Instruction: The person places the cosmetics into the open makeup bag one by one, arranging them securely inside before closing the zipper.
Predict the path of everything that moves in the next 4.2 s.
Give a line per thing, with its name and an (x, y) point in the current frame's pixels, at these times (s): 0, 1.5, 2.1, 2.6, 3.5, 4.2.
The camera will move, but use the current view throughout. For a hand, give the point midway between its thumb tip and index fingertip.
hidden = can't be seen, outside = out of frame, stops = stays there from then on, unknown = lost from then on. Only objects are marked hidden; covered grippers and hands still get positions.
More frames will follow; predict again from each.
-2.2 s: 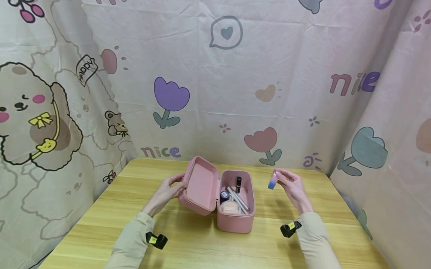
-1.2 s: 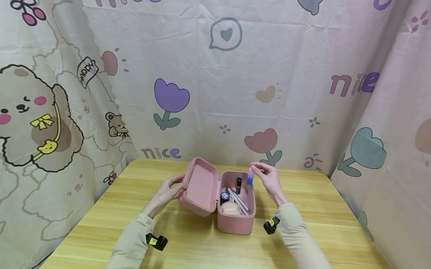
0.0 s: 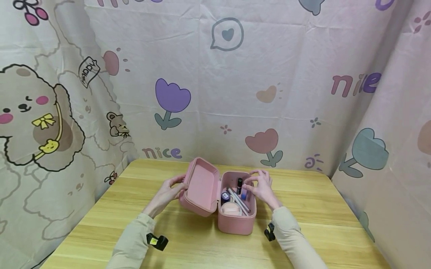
left hand: (182, 181) (183, 180) (180, 180) (182, 182) (198, 188) (207, 185)
right hand: (240, 187) (257, 184) (254, 192) stops

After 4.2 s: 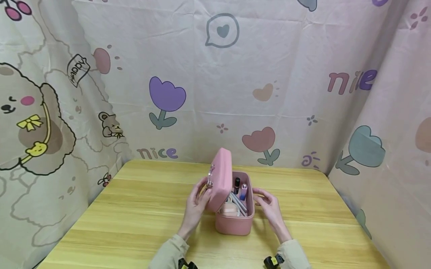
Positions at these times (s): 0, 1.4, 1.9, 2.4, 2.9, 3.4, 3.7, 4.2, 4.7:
left hand: (204, 186) (212, 194) (212, 194) (212, 197) (212, 203) (210, 206) (210, 206) (209, 208) (208, 216)
right hand: (250, 194) (252, 193) (247, 189) (247, 188) (244, 192) (242, 198) (241, 201) stops

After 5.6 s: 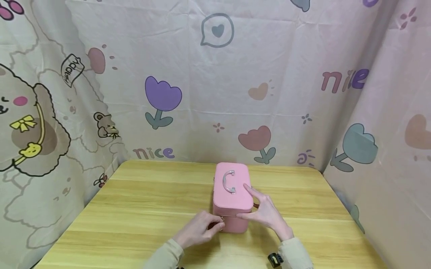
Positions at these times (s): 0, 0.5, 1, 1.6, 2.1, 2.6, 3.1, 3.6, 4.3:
left hand: (217, 232) (222, 233) (229, 231) (222, 232) (218, 220) (215, 200) (217, 192) stops
right hand: (237, 201) (237, 201) (237, 201) (237, 201) (237, 201) (236, 201) (237, 201) (239, 200) (231, 230)

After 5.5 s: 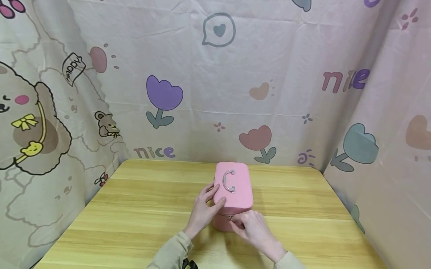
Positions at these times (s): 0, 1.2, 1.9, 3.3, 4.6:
right hand: (229, 228) (253, 224) (243, 219) (220, 222) (234, 217)

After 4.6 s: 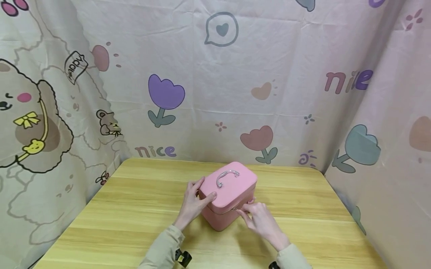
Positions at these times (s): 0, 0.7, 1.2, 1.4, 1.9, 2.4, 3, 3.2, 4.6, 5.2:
right hand: (235, 217) (232, 215) (231, 216) (230, 216) (226, 216) (228, 216) (238, 216) (247, 217) (255, 213) (244, 218)

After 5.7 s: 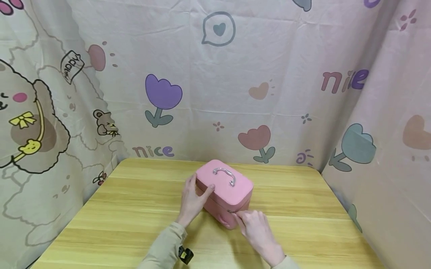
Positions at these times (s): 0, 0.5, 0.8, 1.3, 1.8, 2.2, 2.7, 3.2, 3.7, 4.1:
right hand: (232, 221) (230, 221) (229, 221) (231, 224) (230, 222) (237, 217) (240, 215) (239, 215) (234, 218) (229, 219)

